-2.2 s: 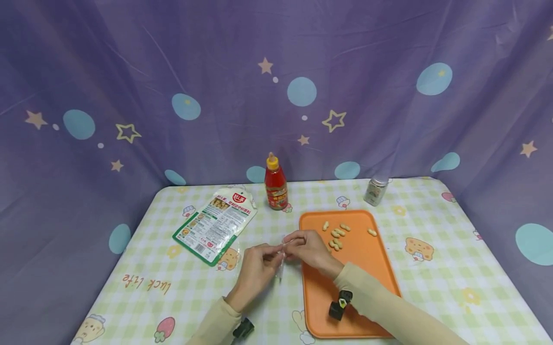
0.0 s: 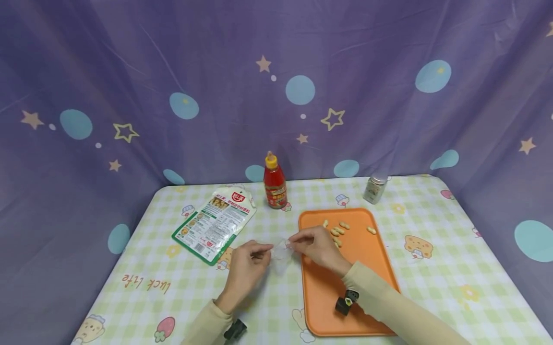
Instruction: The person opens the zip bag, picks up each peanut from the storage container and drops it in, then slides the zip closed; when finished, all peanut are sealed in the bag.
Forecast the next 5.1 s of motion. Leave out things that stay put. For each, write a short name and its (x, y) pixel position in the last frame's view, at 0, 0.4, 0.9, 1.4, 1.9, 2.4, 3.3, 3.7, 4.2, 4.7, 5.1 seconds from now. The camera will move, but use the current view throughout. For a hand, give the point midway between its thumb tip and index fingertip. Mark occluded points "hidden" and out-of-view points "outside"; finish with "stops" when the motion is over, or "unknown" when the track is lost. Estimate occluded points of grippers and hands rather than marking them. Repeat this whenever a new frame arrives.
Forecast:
small clear zip bag: (281, 257) (283, 257) (281, 255) (284, 253) (282, 254) (283, 251) (285, 255) (281, 252) (277, 250) (278, 247) (279, 244)
left hand: (265, 251) (272, 251) (266, 251) (279, 245) (285, 247) (286, 247) (287, 250) (284, 248) (282, 247) (284, 242) (284, 237)
right hand: (284, 244) (281, 245) (284, 242) (282, 239) (282, 238) (284, 239) (277, 250) (281, 244) (281, 241) (305, 232) (334, 228)

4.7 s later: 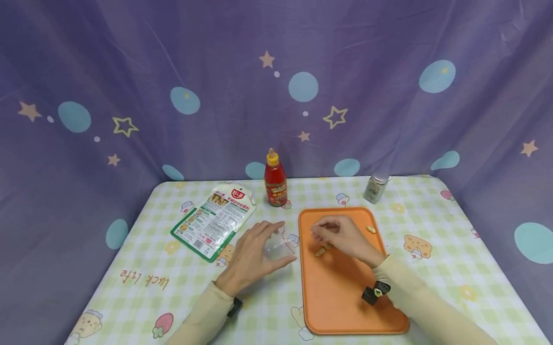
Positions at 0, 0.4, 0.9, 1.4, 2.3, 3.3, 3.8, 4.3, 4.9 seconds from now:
peanut in shell: (372, 229) (371, 229) (371, 228) (370, 228) (349, 226) (297, 231) hidden hidden hidden
right hand: (306, 231) (334, 227) (359, 222) (362, 228) (341, 227) (290, 233) (288, 233) (312, 227) (339, 221)

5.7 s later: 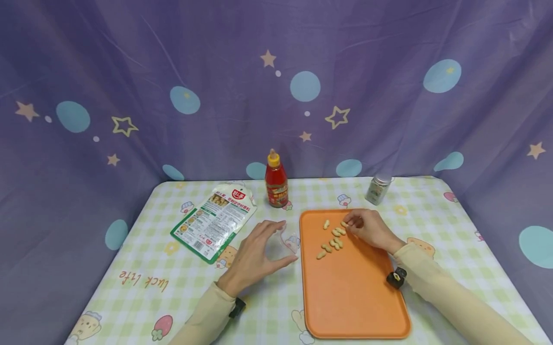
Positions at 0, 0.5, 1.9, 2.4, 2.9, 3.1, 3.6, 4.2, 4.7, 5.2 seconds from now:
peanut in shell: (340, 231) (340, 231) (340, 231) hidden hidden hidden (340, 231) (339, 229) (331, 226) (314, 230)
right hand: (340, 226) (330, 226) (283, 244) (297, 241) (323, 230) (330, 226) (335, 230) (334, 230) (327, 227) (308, 233)

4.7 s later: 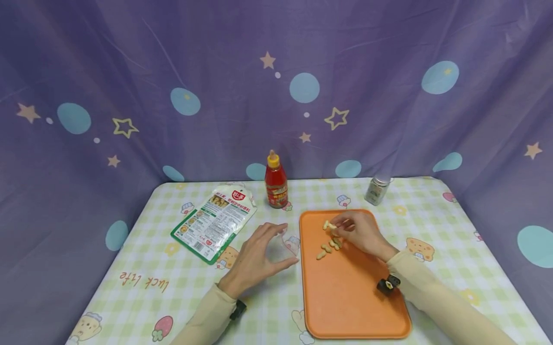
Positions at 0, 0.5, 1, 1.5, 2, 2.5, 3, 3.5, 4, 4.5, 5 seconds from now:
peanut in shell: (331, 226) (314, 231) (296, 237) (289, 243) hidden hidden hidden hidden hidden hidden hidden
peanut in shell: (335, 235) hidden hidden hidden hidden hidden hidden (335, 233) (334, 232) (334, 231) (325, 228)
right hand: (326, 228) (307, 233) (289, 239) (283, 245) (292, 243) (310, 236) (326, 230) (329, 231) (328, 231) (327, 231) (319, 230)

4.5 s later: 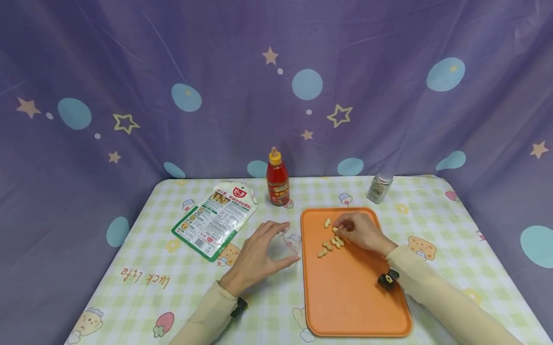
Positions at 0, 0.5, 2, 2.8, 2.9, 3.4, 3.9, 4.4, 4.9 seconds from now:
right hand: (329, 230) (320, 229) (284, 245) (310, 235) (314, 235) (328, 232) (333, 238) stops

